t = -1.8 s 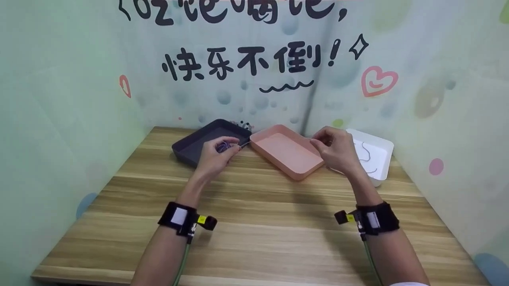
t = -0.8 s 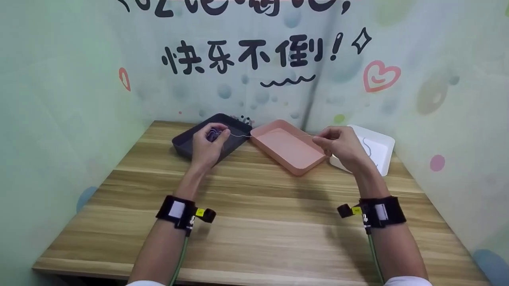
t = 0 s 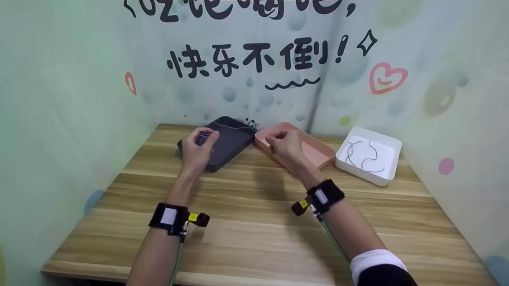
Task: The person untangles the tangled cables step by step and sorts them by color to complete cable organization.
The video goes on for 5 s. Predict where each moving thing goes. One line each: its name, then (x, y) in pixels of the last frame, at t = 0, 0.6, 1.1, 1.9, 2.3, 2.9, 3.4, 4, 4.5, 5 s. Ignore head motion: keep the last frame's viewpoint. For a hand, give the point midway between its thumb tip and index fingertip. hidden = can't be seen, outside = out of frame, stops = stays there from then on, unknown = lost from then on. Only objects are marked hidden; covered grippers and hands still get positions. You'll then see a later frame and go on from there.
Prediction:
tangled bundle of thin cables: (202, 138) (198, 138) (198, 139) (243, 159) (252, 165) (250, 162) stops
thin white cable: (240, 128) (221, 138) stops
left hand: (215, 127) (212, 127) (212, 127) (243, 138) (255, 146) (261, 155) (259, 154) (255, 154) (257, 156) (260, 159)
right hand: (265, 133) (238, 140) (221, 141) (260, 153) (258, 159) (274, 142) (295, 127) (290, 131) (289, 143) (295, 135)

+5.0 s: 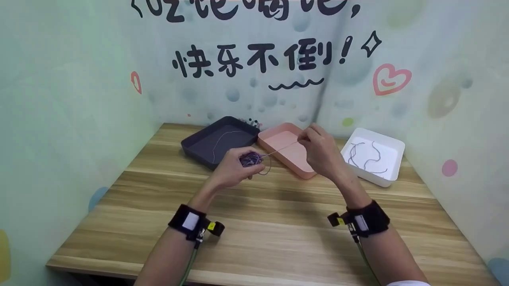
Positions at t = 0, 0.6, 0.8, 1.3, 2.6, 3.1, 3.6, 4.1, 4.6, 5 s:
tangled bundle of thin cables: (251, 160) (249, 156) (246, 154) (246, 151) (249, 152) (247, 150) (245, 149) (242, 152) (234, 149) (220, 142)
thin white cable: (279, 149) (280, 147) (279, 147) (277, 148) (282, 145) (283, 143) (287, 141) (288, 138) (290, 133) (313, 135)
left hand: (263, 158) (261, 153) (259, 149) (257, 146) (255, 144) (253, 143) (251, 142) (248, 146) (241, 142) (226, 136)
right hand: (299, 135) (301, 135) (300, 136) (297, 138) (305, 135) (310, 131) (321, 127) (325, 120) (338, 117) (354, 115)

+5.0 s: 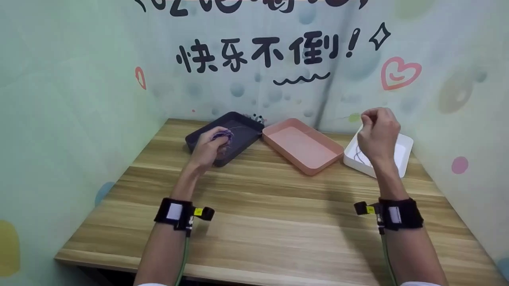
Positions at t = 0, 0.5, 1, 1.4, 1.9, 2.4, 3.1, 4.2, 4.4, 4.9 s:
tangled bundle of thin cables: (224, 137) (212, 131) (202, 126) (200, 125) (197, 124) (201, 127) (230, 135) (244, 143) (236, 140) (231, 138)
thin white cable: (318, 130) (307, 134) (262, 126) (242, 126) (228, 129) (232, 130) hidden (234, 123) stops
left hand: (230, 131) (216, 121) (204, 117) (202, 116) (201, 116) (205, 118) (232, 125) (249, 131) (238, 125) (234, 121)
right hand: (361, 110) (338, 120) (285, 127) (252, 128) (221, 140) (219, 142) (252, 134) (270, 145) (273, 147) (282, 147)

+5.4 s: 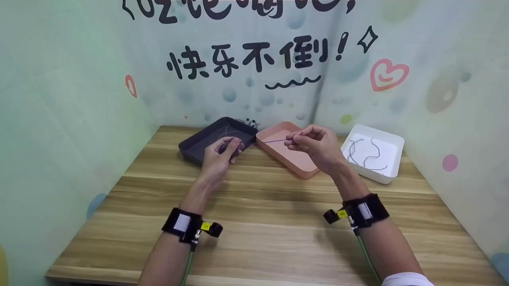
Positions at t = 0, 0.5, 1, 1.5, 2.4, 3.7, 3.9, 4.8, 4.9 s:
tangled bundle of thin cables: (229, 149) (229, 150) (223, 148) (222, 148) (220, 148) (238, 154) (240, 155) (232, 151) (232, 151)
thin purple cable: (269, 141) (281, 137) (277, 137) (284, 132) (299, 142) stops
left hand: (238, 135) (242, 139) (233, 135) (234, 137) (231, 136) (250, 147) (253, 149) (245, 144) (245, 144)
right hand: (294, 132) (306, 122) (315, 117) (332, 111) (317, 130) (285, 141) (275, 148) (273, 157) (275, 157)

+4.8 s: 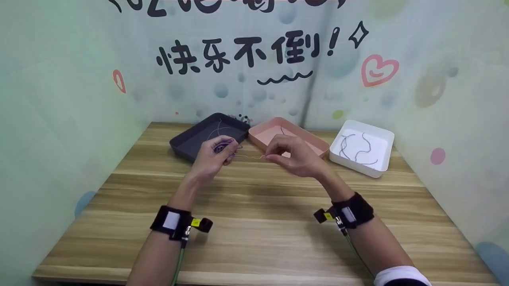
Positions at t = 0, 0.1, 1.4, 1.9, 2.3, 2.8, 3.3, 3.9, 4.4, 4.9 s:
tangled bundle of thin cables: (224, 147) (224, 147) (211, 141) (211, 139) (211, 141) (210, 141) (219, 143) stops
thin white cable: (252, 156) (252, 156) (254, 143) (255, 140) (255, 142) (255, 141) (261, 137) (263, 137) stops
left hand: (237, 139) (237, 140) (222, 128) (220, 126) (219, 128) (218, 129) (223, 130) stops
right hand: (265, 153) (267, 153) (287, 139) (289, 139) (290, 138) (290, 137) (296, 130) (299, 127) stops

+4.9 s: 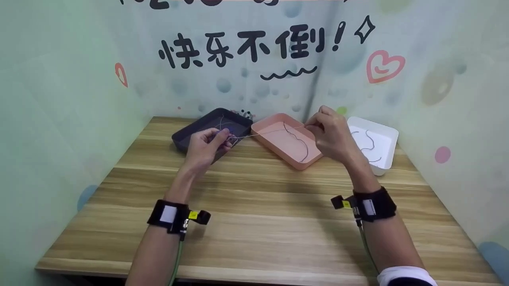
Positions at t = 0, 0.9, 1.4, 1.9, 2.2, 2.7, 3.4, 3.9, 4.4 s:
tangled bundle of thin cables: (224, 138) (222, 137) (222, 136) (226, 133) (238, 138) (248, 141) (243, 142) (236, 144) (234, 142)
thin white cable: (269, 133) (272, 133) (268, 138) (262, 144) (260, 144) (261, 146) (259, 147) (252, 149) (251, 150)
left hand: (228, 129) (223, 128) (222, 125) (224, 124) (234, 127) (247, 135) (250, 135) (241, 138) (233, 132)
right hand: (306, 123) (310, 122) (301, 130) (288, 143) (268, 145) (265, 147) (263, 147) (257, 152) (261, 152)

